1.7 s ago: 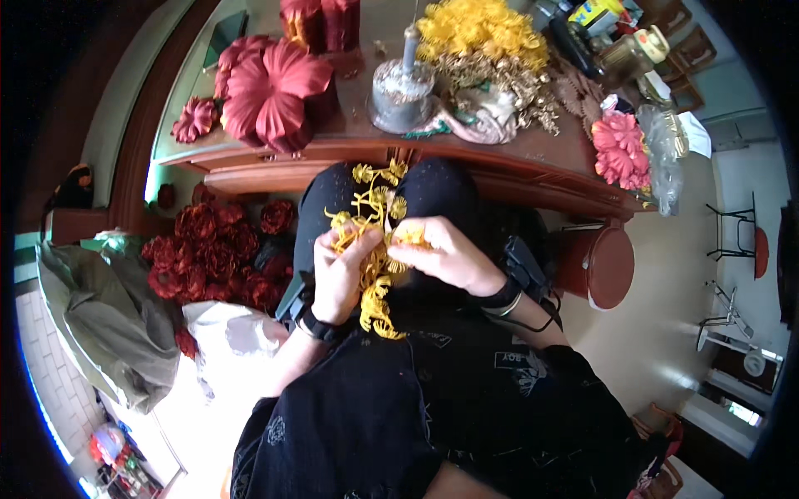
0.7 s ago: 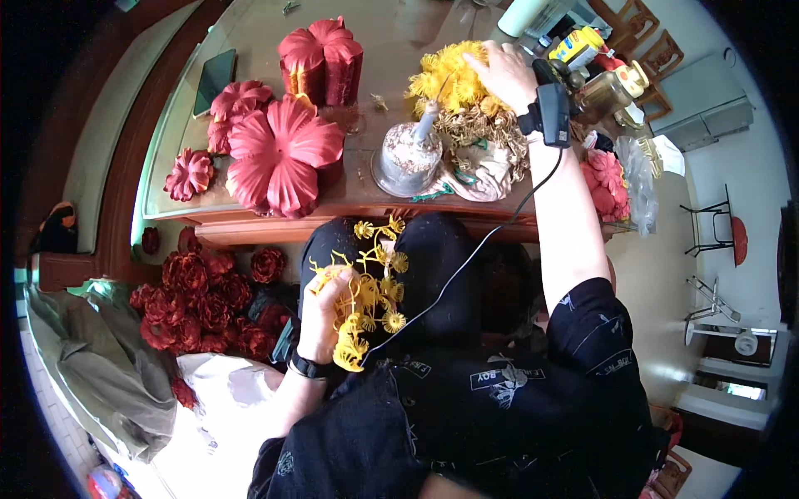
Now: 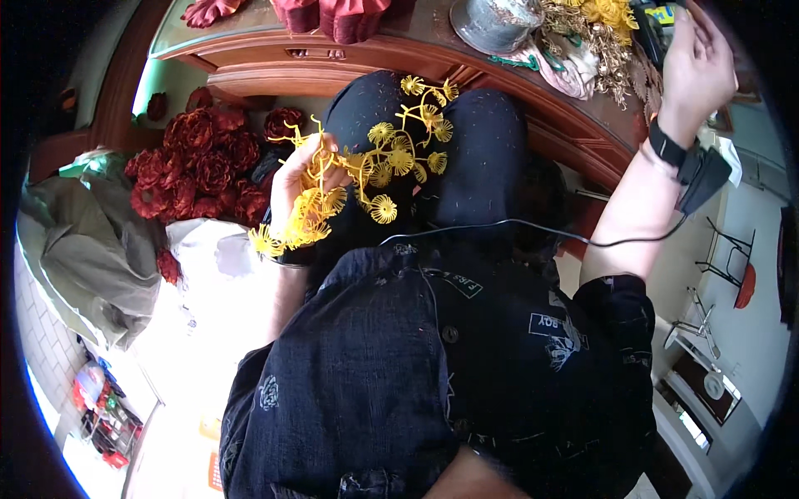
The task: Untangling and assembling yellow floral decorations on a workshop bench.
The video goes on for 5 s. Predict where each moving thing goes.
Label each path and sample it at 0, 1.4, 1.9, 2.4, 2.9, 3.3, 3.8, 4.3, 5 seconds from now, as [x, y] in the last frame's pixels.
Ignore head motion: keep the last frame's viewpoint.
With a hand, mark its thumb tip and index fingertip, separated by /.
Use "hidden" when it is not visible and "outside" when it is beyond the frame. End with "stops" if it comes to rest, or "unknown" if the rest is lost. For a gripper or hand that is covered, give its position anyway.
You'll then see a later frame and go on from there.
yellow plastic flower sprigs: [335, 181] [391, 213] [386, 213] [395, 207] [357, 198] [395, 207] [401, 203] [403, 199] [400, 214]
handful of yellow flower heads: hidden hidden [497, 155] [458, 170] [462, 173] [466, 176] [456, 179] [466, 169] [475, 205]
left hand: [307, 139]/[332, 148] [410, 200]/[413, 178] [389, 191]/[390, 172] [396, 177]/[399, 166] [343, 150]/[351, 157] [400, 169]/[404, 166] [402, 169]/[408, 159] [408, 165]/[411, 160] [385, 161]/[390, 159]

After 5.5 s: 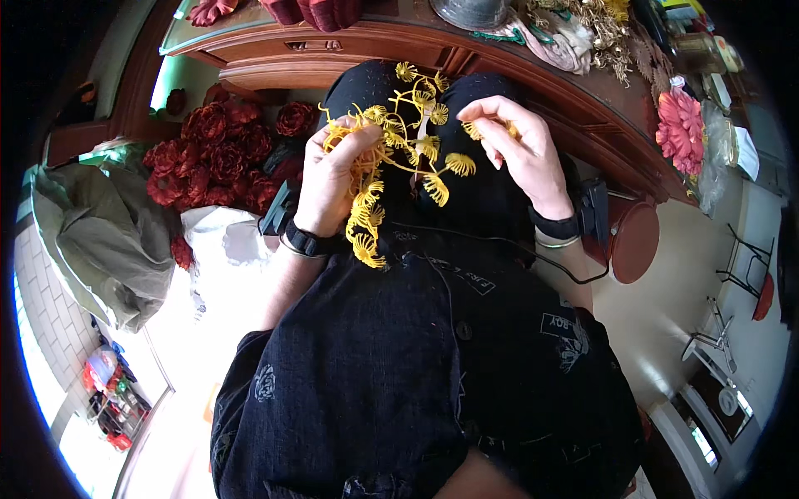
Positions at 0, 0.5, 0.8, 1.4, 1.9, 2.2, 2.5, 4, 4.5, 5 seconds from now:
yellow plastic flower sprigs: [375, 168] [376, 172] [395, 181] [394, 191] [397, 191] [383, 198] [392, 176] [383, 178] [384, 178] [380, 163]
handful of yellow flower heads: [494, 128] [452, 139] [452, 139] [457, 139] [453, 142] [535, 111] [468, 147] [446, 151] [438, 161] [463, 171]
left hand: [371, 130]/[369, 129] [377, 142]/[373, 135] [427, 174]/[421, 151] [416, 169]/[422, 157] [422, 166]/[426, 155] [406, 174]/[408, 163] [415, 162]/[416, 161] [398, 153]/[407, 149] [407, 153]/[411, 155] [382, 137]/[383, 131]
right hand: [475, 124]/[461, 121] [423, 149]/[423, 147] [416, 139]/[421, 136] [422, 133]/[423, 136] [422, 131]/[427, 128] [508, 92]/[503, 96] [461, 116]/[438, 129] [421, 166]/[422, 165] [414, 176]/[427, 167] [447, 184]/[453, 192]

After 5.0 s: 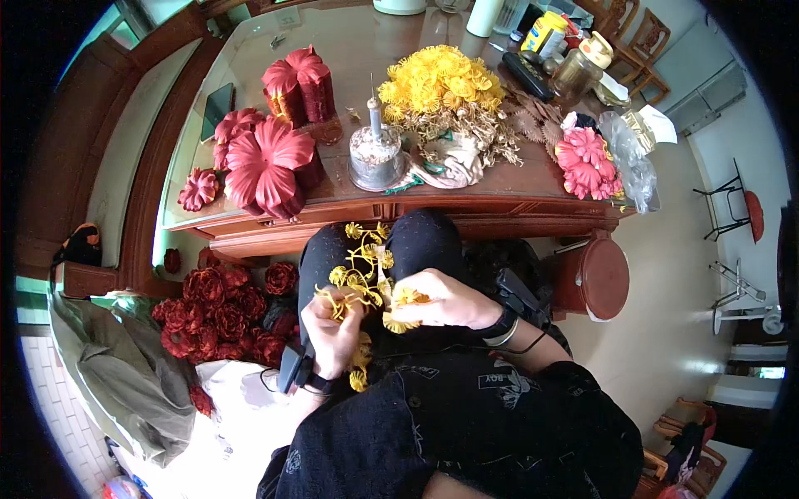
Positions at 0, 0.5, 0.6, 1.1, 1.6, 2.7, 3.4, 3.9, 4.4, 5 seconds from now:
yellow plastic flower sprigs: [350, 312] [338, 308] [335, 305] [322, 304] [327, 293] [338, 298] [328, 283] [339, 284] [361, 299] [363, 313]
handful of yellow flower heads: [406, 303] [463, 80] [444, 60] hidden hidden hidden hidden hidden hidden hidden
left hand: [346, 292]/[345, 288] [337, 283]/[339, 284] [330, 282]/[333, 280] [302, 268]/[313, 271] [301, 255]/[316, 254] [313, 267]/[325, 264] [300, 255]/[314, 254] [326, 258]/[324, 254] [377, 309]/[377, 293] [362, 289]/[363, 283]
right hand: [396, 317]/[404, 320] [446, 79]/[458, 78] [432, 55]/[442, 52] [407, 75]/[410, 52] [442, 88]/[439, 76] [439, 143]/[441, 141] [407, 196]/[407, 183] [365, 277]/[367, 277] [376, 269]/[376, 274] [374, 305]/[375, 282]

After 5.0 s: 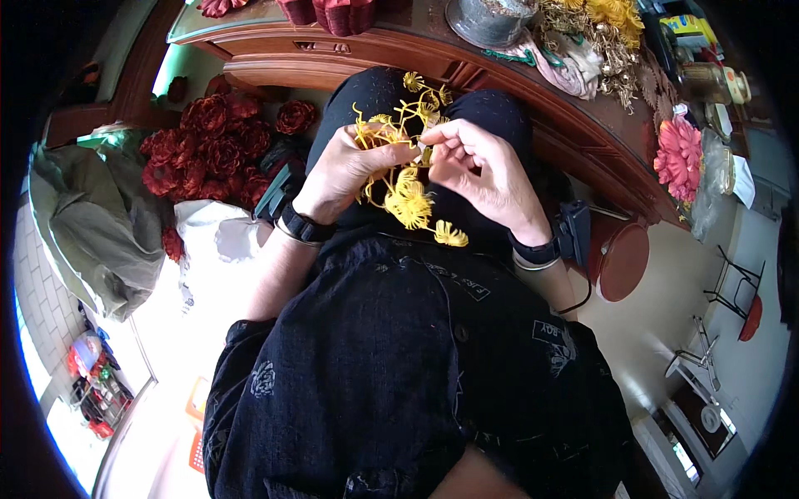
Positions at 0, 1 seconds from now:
left hand: [408, 151]/[410, 145] [409, 175]/[420, 158]
right hand: [427, 178]/[430, 148] [428, 158]/[426, 166]

